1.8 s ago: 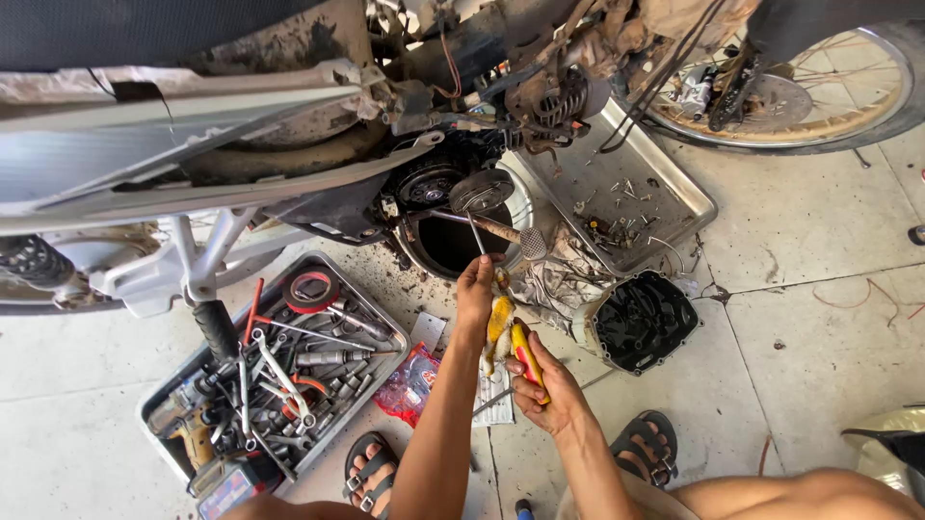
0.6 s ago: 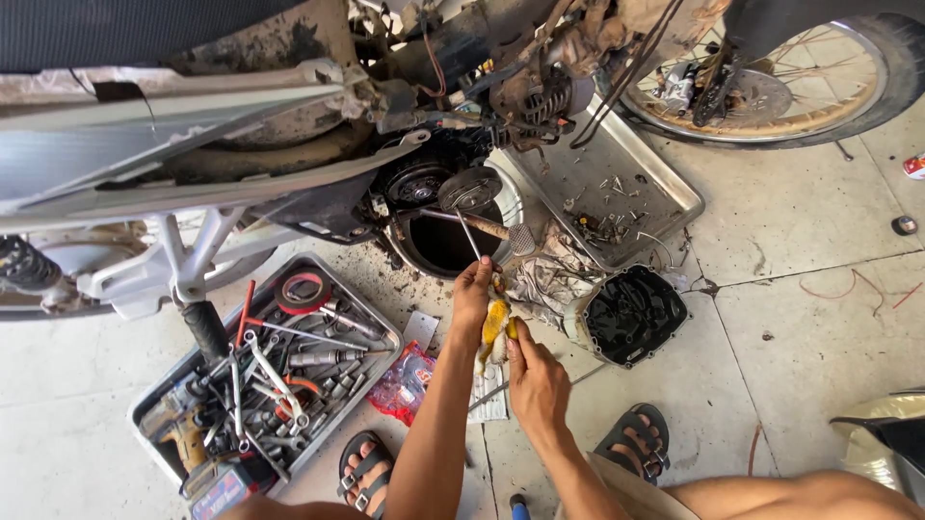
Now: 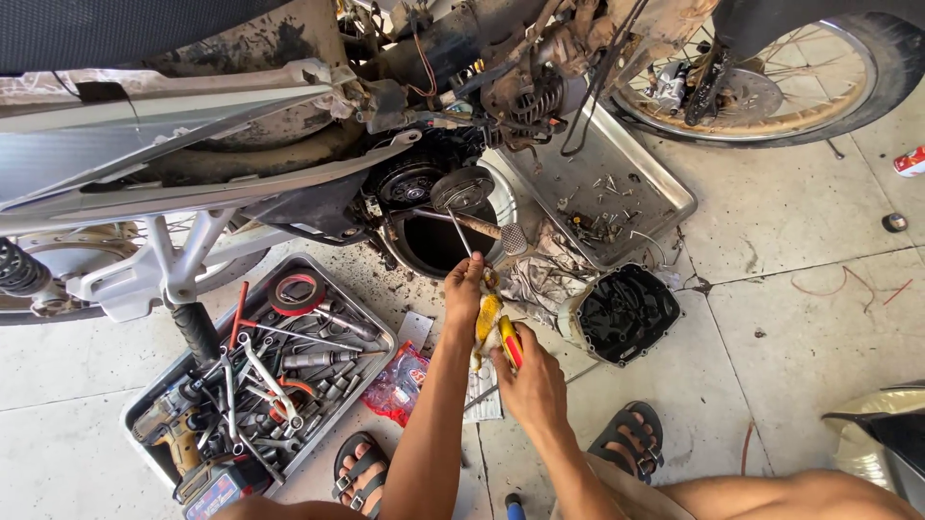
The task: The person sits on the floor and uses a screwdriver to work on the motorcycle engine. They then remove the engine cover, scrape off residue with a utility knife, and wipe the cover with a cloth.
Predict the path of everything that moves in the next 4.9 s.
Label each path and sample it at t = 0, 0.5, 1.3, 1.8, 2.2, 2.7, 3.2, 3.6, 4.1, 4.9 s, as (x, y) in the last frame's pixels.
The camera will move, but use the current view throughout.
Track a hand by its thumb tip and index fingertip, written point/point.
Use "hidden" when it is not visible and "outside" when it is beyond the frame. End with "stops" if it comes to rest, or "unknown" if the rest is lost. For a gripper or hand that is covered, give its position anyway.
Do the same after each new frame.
yellow and red handled screwdriver: (504, 326) (498, 329) (595, 320) (593, 324) (577, 325) (588, 321) (618, 318) (625, 321) (607, 320) (535, 349)
yellow and white cloth: (487, 319) (486, 311) (531, 339) (552, 332) (546, 362) (569, 309) (453, 350) (537, 364) (529, 351) (462, 303)
left hand: (477, 255)/(490, 267) (479, 247)/(493, 260) (531, 281)/(537, 270) (554, 300)/(560, 275) (567, 314)/(573, 285) (563, 312)/(574, 285) (540, 297)/(527, 301) (570, 320)/(574, 310) (542, 306)/(547, 295) (439, 249)/(445, 240)
right hand: (495, 353)/(517, 327) (482, 373)/(490, 366) (559, 338)/(578, 341) (559, 336)/(579, 336) (558, 343)/(578, 332) (558, 341)/(578, 325) (564, 333)/(573, 326) (577, 325)/(597, 326) (566, 325)/(569, 320) (531, 367)/(540, 350)

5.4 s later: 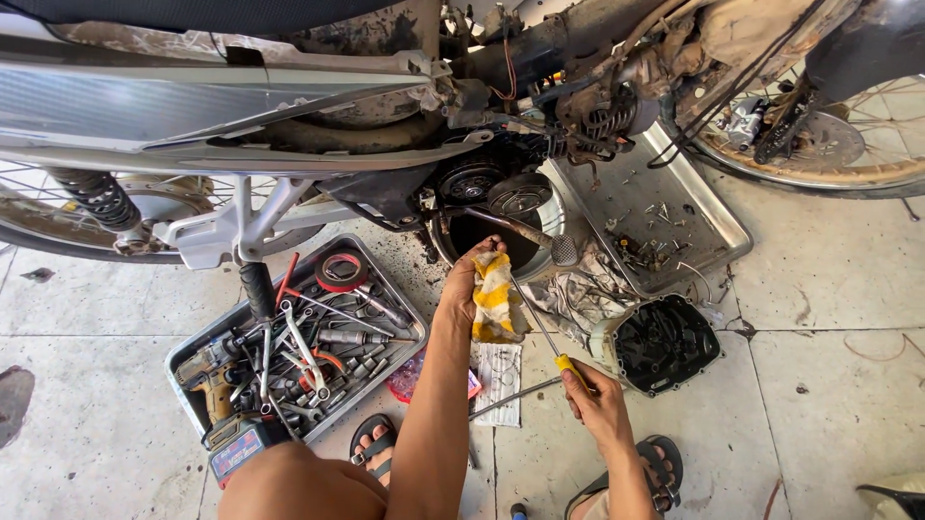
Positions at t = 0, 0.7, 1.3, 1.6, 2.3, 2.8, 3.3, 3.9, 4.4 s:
yellow and red handled screwdriver: (564, 363) (557, 346) (550, 330) (546, 331) (560, 340) (553, 358) stops
yellow and white cloth: (493, 296) (507, 281) (509, 268) (514, 266) (531, 330) (525, 343) (531, 340) stops
left hand: (489, 250)/(497, 237) (495, 237)/(503, 230) (500, 220)/(511, 218) (502, 224)/(509, 219) (540, 275)/(553, 278) (539, 288)/(544, 305) (537, 282)/(541, 294) stops
right hand: (564, 376)/(557, 369) (560, 375)/(565, 361) (546, 360)/(564, 344) (544, 360)/(553, 347) (582, 348)/(565, 347) (545, 382)/(561, 354) (546, 380)/(563, 352) (546, 372)/(565, 348) (548, 368)/(569, 344)

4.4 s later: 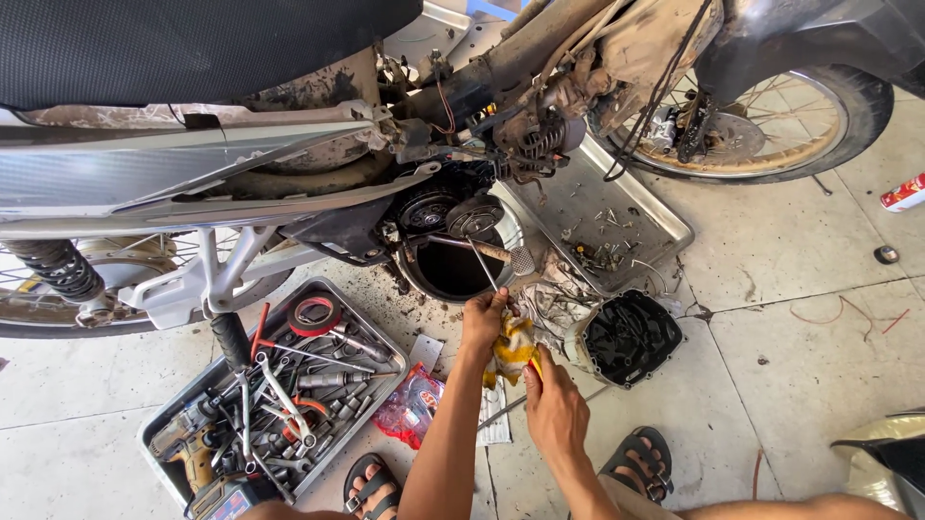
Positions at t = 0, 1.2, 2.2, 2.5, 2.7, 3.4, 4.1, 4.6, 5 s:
yellow and red handled screwdriver: (532, 355) (522, 367) (522, 360) (520, 370) (513, 374) (527, 490) stops
yellow and white cloth: (512, 348) (507, 347) (513, 347) (493, 351) (470, 345) (491, 423) (294, 426) (333, 409) (333, 409)
left hand: (504, 290)/(511, 302) (497, 289)/(507, 301) (503, 293)/(511, 304) (483, 289)/(486, 293) (460, 289)/(464, 292) (559, 384)/(531, 359) (339, 385)/(341, 387) (332, 366)/(333, 366) (343, 359)/(347, 345)
right hand: (529, 371)/(544, 345) (529, 361)/(515, 357) (527, 372)/(535, 356) (534, 359)/(518, 375) (521, 380)/(511, 386) (525, 361)/(490, 355) (445, 413)/(442, 406) (458, 416)/(458, 404) (456, 413)/(454, 400)

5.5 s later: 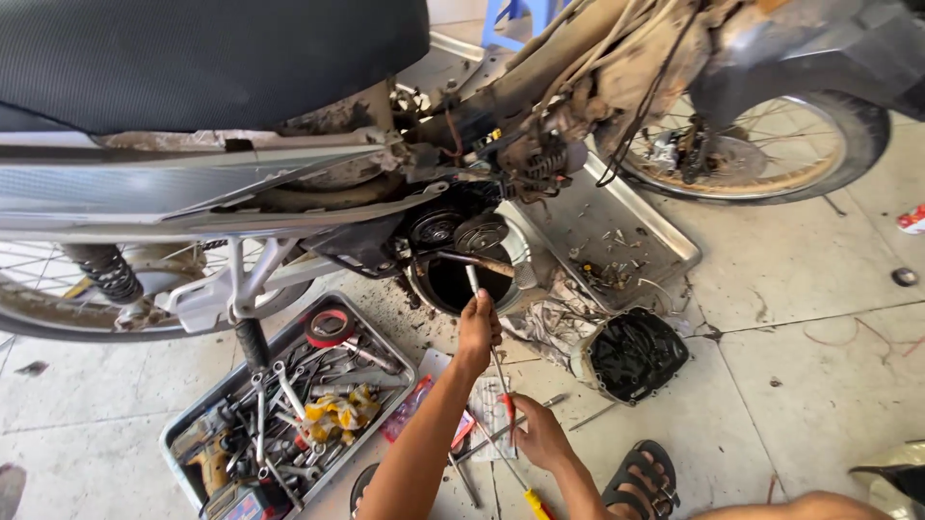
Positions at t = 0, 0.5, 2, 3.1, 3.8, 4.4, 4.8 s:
red T-handle socket wrench: (500, 376) (521, 351) (525, 349) (522, 348) (522, 353) (525, 348) (510, 352)
left hand: (480, 290)/(487, 310) (481, 274)/(497, 270) (529, 331)/(535, 346) (522, 330)/(530, 342) (519, 322)/(526, 336) (513, 318)/(522, 329) (503, 326)/(505, 336)
right hand: (521, 433)/(502, 402) (532, 394)/(536, 381) (561, 374)/(534, 394) (511, 407)/(555, 380) (522, 410)/(557, 390) (568, 370)/(543, 380) (520, 385)/(520, 370)

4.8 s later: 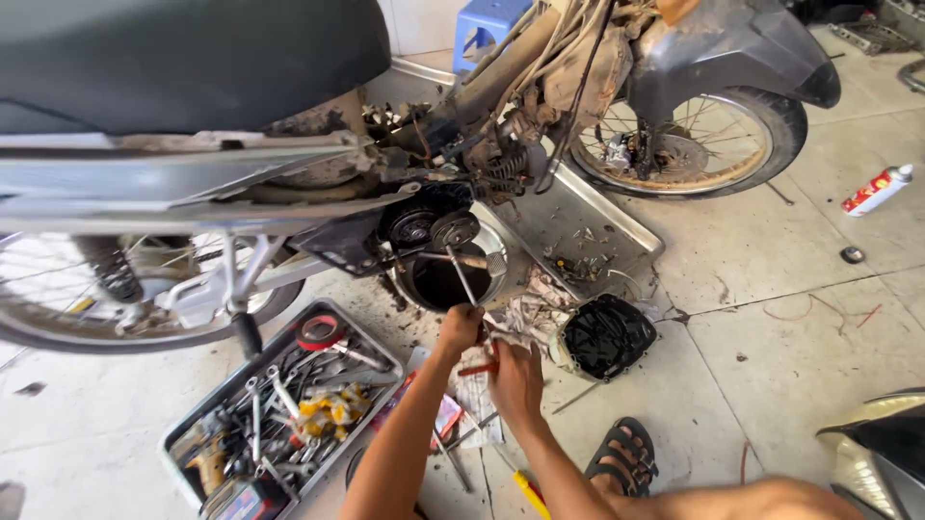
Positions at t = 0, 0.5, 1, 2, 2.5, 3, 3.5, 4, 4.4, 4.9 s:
red T-handle socket wrench: (483, 329) (485, 314) (487, 313) (484, 321) (487, 328) (484, 330) (484, 326) (484, 318) (487, 319) (498, 317)
left hand: (479, 312)/(481, 322) (475, 321)/(470, 334) (491, 309)/(499, 328) (481, 303)/(487, 316) (483, 306)/(484, 314) (477, 307)/(484, 314) (479, 301)/(483, 310) (476, 329)/(500, 347) (499, 353)/(484, 380) (512, 350)/(494, 367)
right hand: (494, 359)/(494, 345) (491, 334)/(496, 335) (506, 321)/(494, 326) (486, 344)/(482, 348) (511, 339)/(494, 344) (482, 344)/(495, 357) (503, 371)/(494, 358) (489, 333)/(484, 332) (502, 328)/(487, 334) (515, 317)/(530, 316)

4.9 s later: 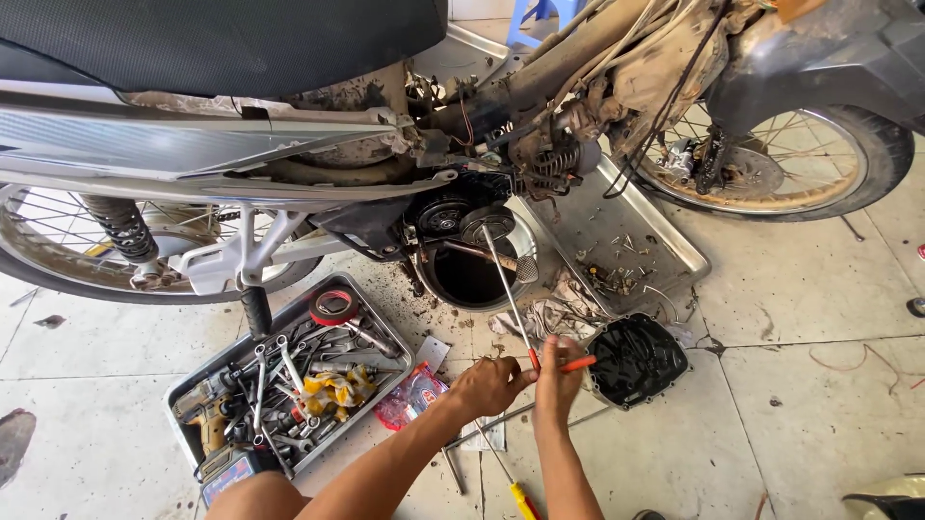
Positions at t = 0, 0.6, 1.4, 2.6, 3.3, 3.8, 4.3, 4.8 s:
red T-handle socket wrench: (525, 335) (514, 333) (523, 335) (525, 340) (505, 345) stops
left hand: (536, 376)/(513, 389) (489, 369)/(495, 356) (498, 205)/(494, 206) (515, 209)/(505, 201) (470, 249)/(479, 205) (476, 235)/(483, 200) (526, 222)/(502, 213) (528, 231)/(505, 217)
right hand: (544, 339)/(560, 338) (517, 371)/(525, 342) (524, 351)/(528, 345) (515, 359)/(510, 355) (503, 361)/(510, 355) (515, 361)/(517, 347) (491, 364)/(495, 370) (495, 366)/(487, 361)

